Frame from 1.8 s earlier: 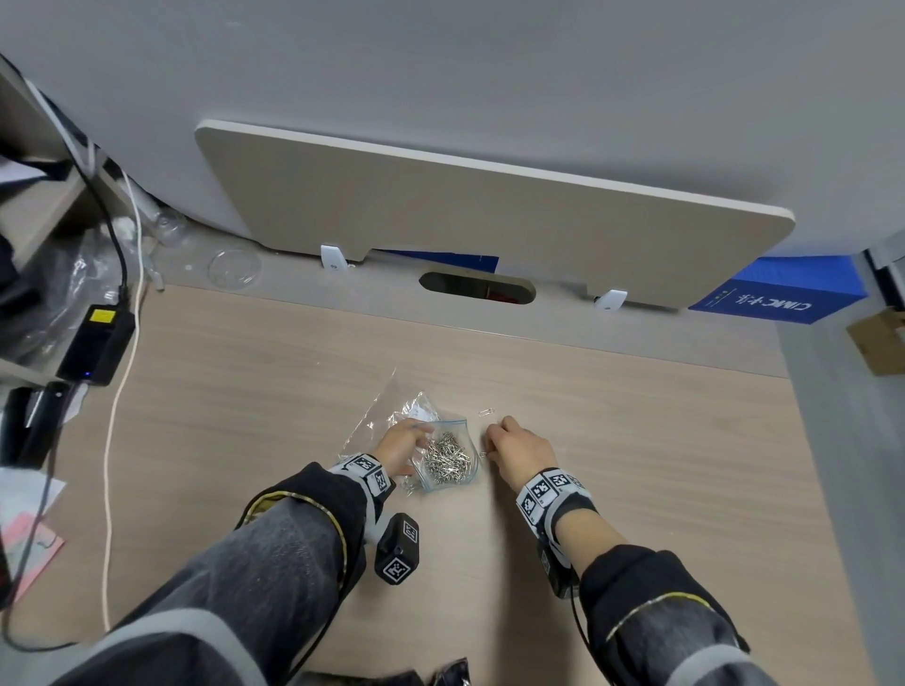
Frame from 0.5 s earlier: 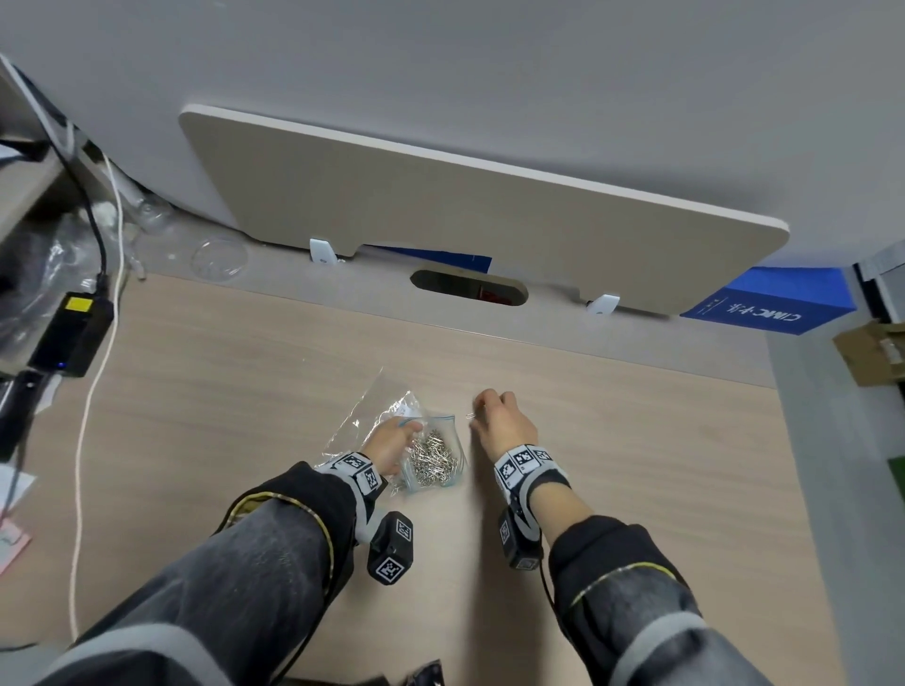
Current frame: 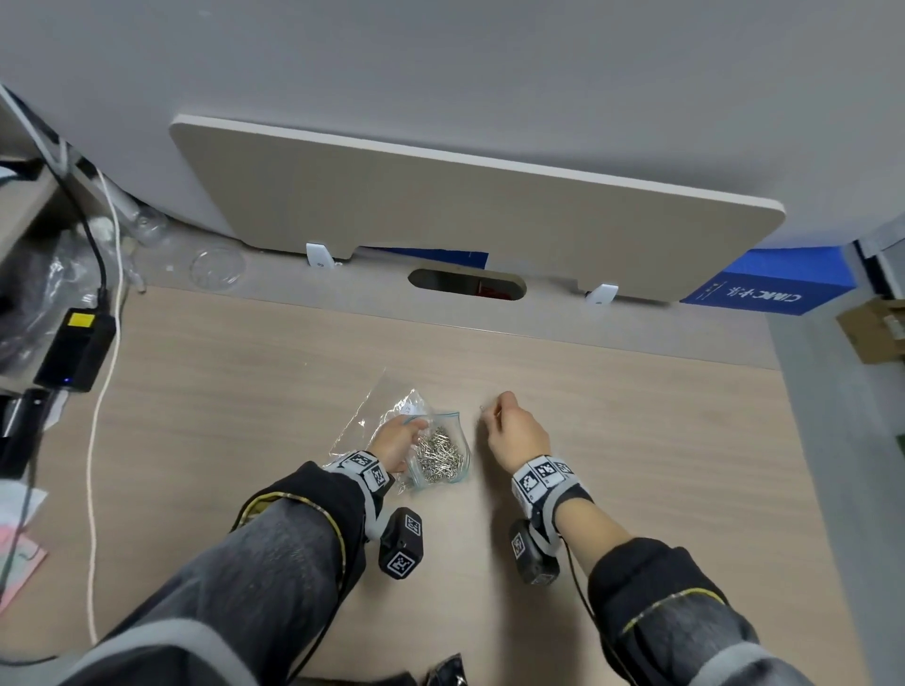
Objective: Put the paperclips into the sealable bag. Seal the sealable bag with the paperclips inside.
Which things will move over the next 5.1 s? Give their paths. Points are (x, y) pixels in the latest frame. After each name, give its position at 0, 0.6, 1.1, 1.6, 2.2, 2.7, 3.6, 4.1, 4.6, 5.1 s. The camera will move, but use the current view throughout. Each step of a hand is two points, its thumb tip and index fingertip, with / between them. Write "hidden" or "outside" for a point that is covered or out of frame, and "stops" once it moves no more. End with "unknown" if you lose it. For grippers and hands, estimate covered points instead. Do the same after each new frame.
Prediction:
clear sealable bag of paperclips: (410, 440) (415, 438) (419, 390) (467, 315) (526, 414) (474, 395) (507, 396) (507, 408) (522, 403) (511, 397)
left hand: (420, 424)/(424, 422) (423, 429)/(429, 430) (398, 373)/(418, 371) (444, 288)/(458, 295) (488, 362)/(481, 366) (450, 339)/(452, 364) (509, 349)/(491, 362) (512, 356)/(503, 364) (490, 361)/(483, 368) (442, 355)/(441, 362)
right hand: (488, 412)/(494, 414) (465, 467)/(479, 460) (466, 390)/(479, 395) (523, 303)/(504, 314) (549, 351)/(536, 342) (506, 418)/(522, 385) (523, 348)/(533, 357) (529, 352)/(535, 359) (548, 353)/(562, 361) (567, 361)/(575, 370)

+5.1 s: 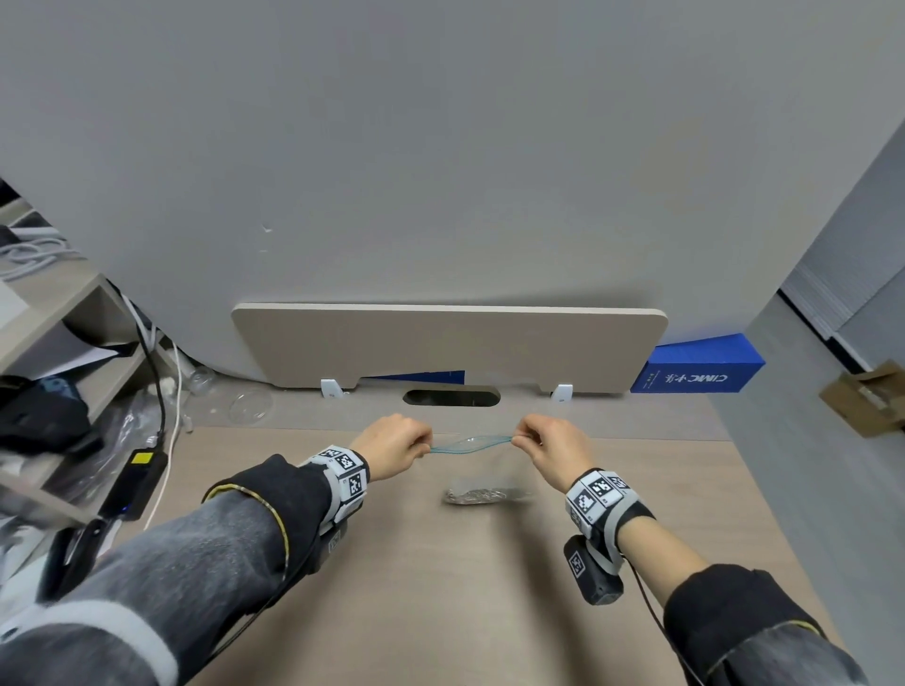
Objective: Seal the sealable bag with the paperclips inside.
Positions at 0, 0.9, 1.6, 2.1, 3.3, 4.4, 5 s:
clear sealable bag of paperclips: (478, 472) (480, 483) (471, 492) (464, 483) (459, 476) (474, 479) (466, 484)
left hand: (422, 445)/(422, 451) (440, 455)/(434, 457) (453, 460)/(451, 462) (439, 447)/(432, 452) (438, 463)/(432, 420) (434, 444)/(414, 456) (422, 447)/(408, 457)
right hand: (516, 438)/(523, 445) (509, 455)/(514, 459) (456, 455)/(463, 457) (486, 477)/(486, 468) (511, 448)/(514, 450) (512, 453)/(523, 460) (521, 460)/(535, 467)

